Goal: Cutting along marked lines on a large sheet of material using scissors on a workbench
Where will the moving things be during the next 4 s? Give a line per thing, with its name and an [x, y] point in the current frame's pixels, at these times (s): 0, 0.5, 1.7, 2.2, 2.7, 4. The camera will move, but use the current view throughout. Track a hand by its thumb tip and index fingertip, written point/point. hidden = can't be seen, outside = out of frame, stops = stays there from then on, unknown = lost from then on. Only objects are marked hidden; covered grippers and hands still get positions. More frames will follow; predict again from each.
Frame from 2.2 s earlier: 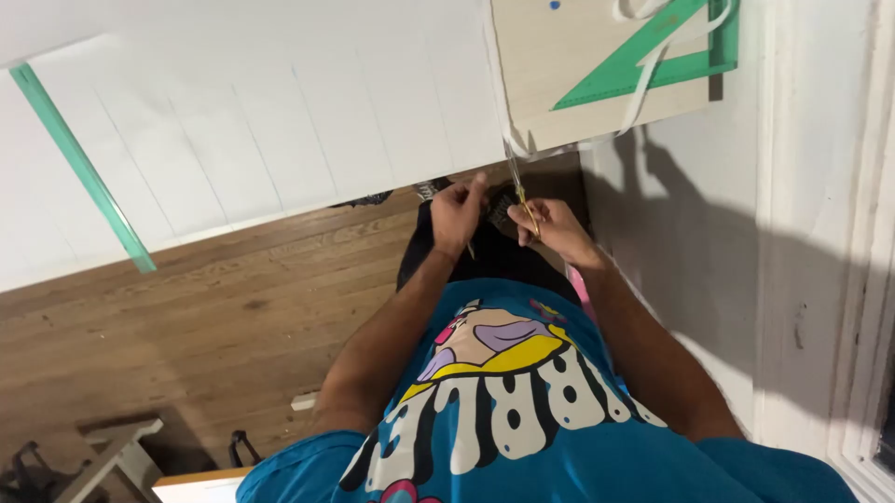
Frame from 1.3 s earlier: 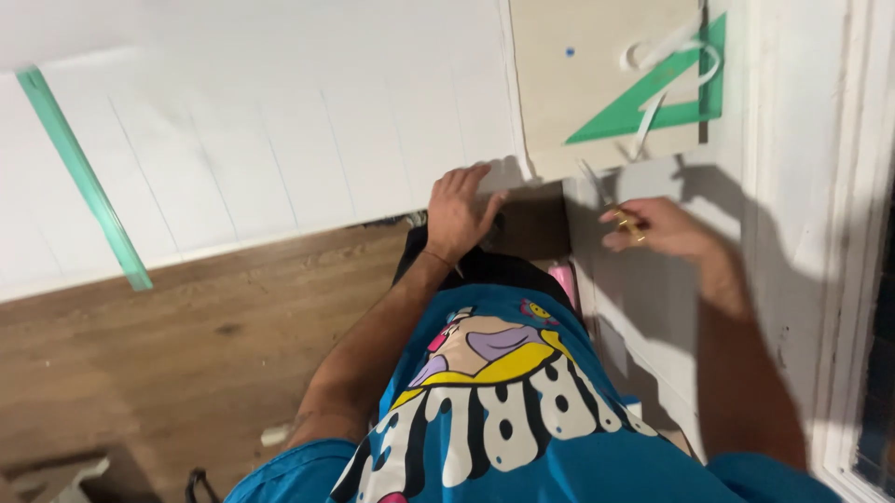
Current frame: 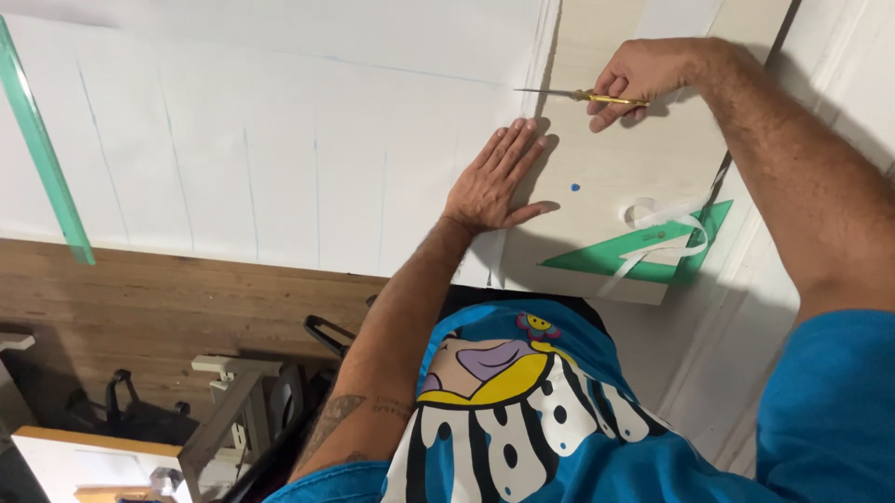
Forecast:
gold-handled scissors: [579, 95] [577, 91] [577, 95] [569, 91] [569, 91] [545, 89]
left hand: [555, 211]/[545, 138] [553, 207]/[542, 136] [545, 201]/[539, 115] stops
right hand: [594, 135]/[596, 124] [590, 129]/[591, 120] [585, 137]/[590, 123] [581, 132]/[581, 117] [580, 133]/[582, 117] [551, 128]/[563, 117]

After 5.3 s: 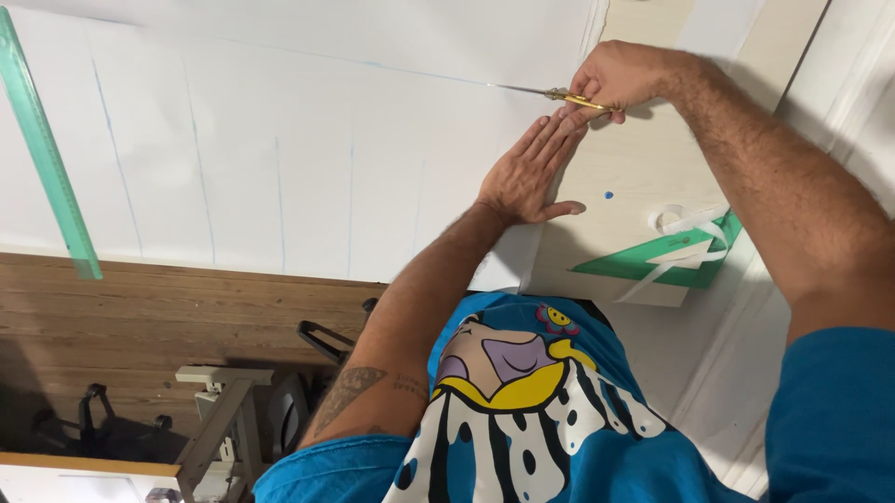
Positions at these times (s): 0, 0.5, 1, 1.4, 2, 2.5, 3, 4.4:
gold-handled scissors: [557, 94] [538, 89] [516, 84] [495, 81] [472, 79] [444, 73] [419, 69] [327, 44]
right hand: [569, 130]/[572, 119] [553, 119]/[559, 118] [527, 121]/[540, 113] [501, 124]/[523, 111] [479, 122]/[498, 111] [451, 115]/[473, 105] [431, 107]/[449, 101] [332, 91]/[364, 74]

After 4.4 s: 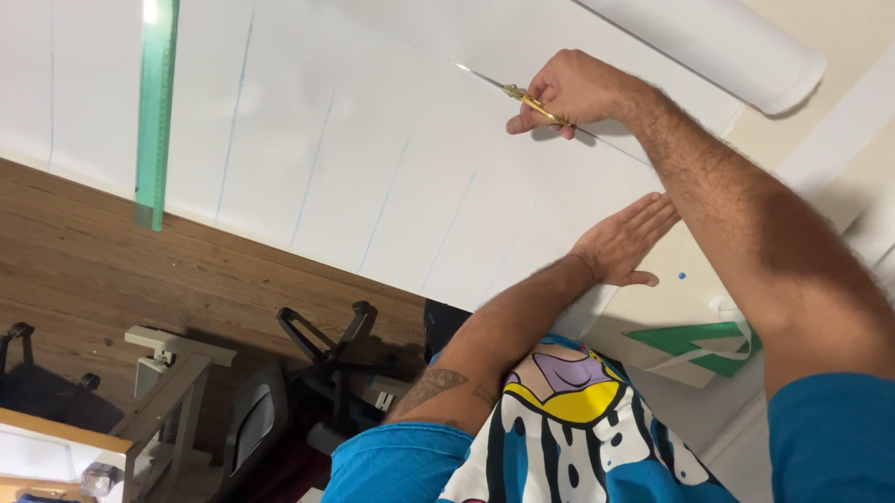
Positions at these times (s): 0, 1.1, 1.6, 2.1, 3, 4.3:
gold-handled scissors: [515, 92] [447, 54] [426, 51] [387, 28] outside [617, 341]
large white sheet with blue lines: [380, 151] [380, 151] [380, 151] [380, 151] [380, 151] [356, 166]
left hand: [661, 286]/[683, 213] [658, 289]/[673, 214] [662, 299]/[676, 214] [661, 301]/[675, 218] [663, 304]/[681, 223] [385, 200]/[335, 133]
right hand: [504, 134]/[535, 127] [438, 98]/[465, 94] [419, 95]/[457, 92] [382, 76]/[418, 74] [332, 51]/[372, 45] [582, 357]/[601, 333]

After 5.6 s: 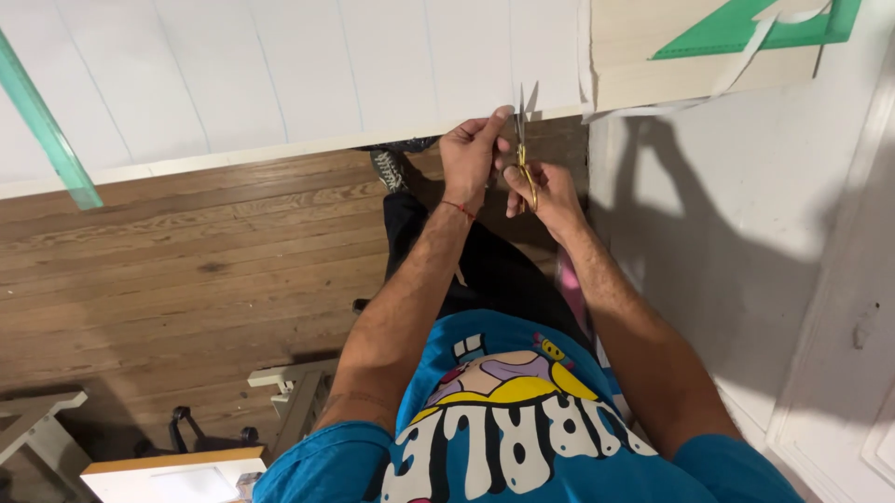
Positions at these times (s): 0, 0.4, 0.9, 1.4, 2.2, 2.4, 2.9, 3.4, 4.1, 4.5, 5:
large white sheet with blue lines: [294, 42] [302, 55] [308, 48] [295, 39] [295, 39] [295, 39] [295, 39] [295, 39] [299, 38] [301, 25] outside
left hand: [507, 109]/[505, 124] [506, 111]/[506, 126] [505, 111]/[507, 127] [471, 144]/[499, 107] [501, 148]/[506, 109] [502, 149]/[507, 110] [486, 139]/[496, 103] [492, 124]/[496, 105] [497, 131]/[503, 124] [500, 132]/[505, 122] [504, 123]/[508, 117]

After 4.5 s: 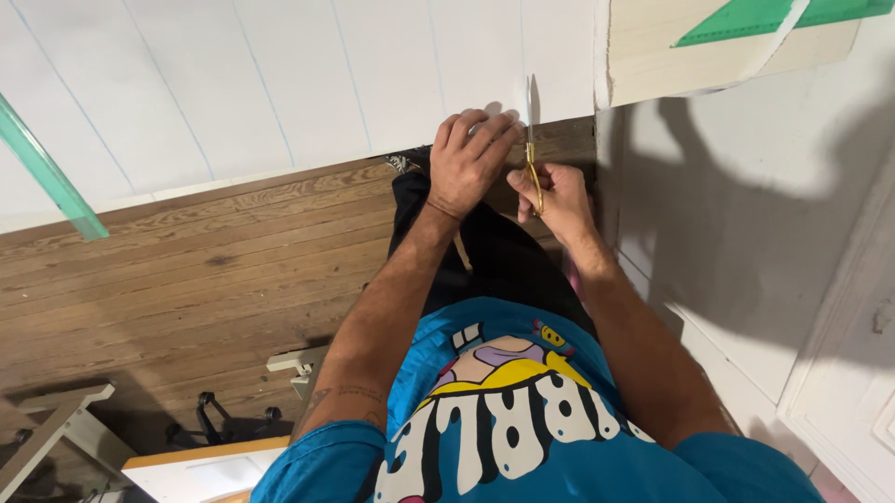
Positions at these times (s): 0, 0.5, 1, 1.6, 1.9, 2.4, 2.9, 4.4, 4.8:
gold-handled scissors: [530, 149] [531, 143] [531, 137] [530, 124] [530, 121] [528, 117] [528, 109] [529, 69] [529, 49]
large white sheet with blue lines: [303, 59] [268, 22] stops
left hand: [514, 139]/[519, 127] [520, 131]/[523, 124] [520, 133]/[525, 124] [518, 133]/[523, 123] [517, 134]/[522, 124] [516, 135]/[520, 122] [515, 136]/[519, 119] [536, 150]/[532, 122] [539, 149]/[529, 122]
right hand: [508, 175]/[517, 189] [506, 169]/[520, 183] [506, 159]/[518, 176] [503, 145]/[514, 166] [503, 144]/[515, 165] [502, 135]/[514, 163] [504, 128]/[514, 150] [500, 86]/[516, 117] [502, 65]/[517, 101]

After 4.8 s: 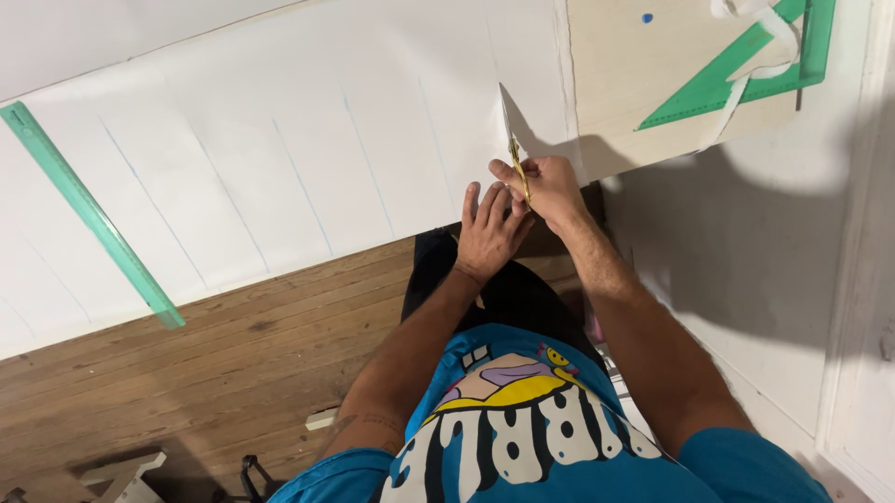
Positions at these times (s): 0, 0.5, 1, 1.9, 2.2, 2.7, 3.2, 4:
gold-handled scissors: [513, 145] [510, 126] [509, 106] [499, 49] [493, 12] [606, 108] [644, 119] [491, 281]
large white sheet with blue lines: [294, 131] [294, 131] [294, 131] [294, 131] [294, 131] [294, 131] [231, 182] [253, 175]
wide white strip: hidden hidden hidden outside outside [558, 95] [674, 97] [610, 123]
left hand: [534, 216]/[523, 196] [534, 216]/[533, 192] [535, 215]/[537, 187] [536, 215]/[538, 188] [535, 213]/[539, 186] [544, 221]/[548, 181] [448, 270]/[436, 230] [459, 215]/[458, 221]
right hand: [492, 161]/[509, 183] [486, 141]/[505, 166] [485, 125]/[508, 151] [476, 61]/[499, 91] [470, 32]/[498, 59] [565, 144]/[592, 118] [604, 173]/[649, 120] [482, 288]/[474, 292]

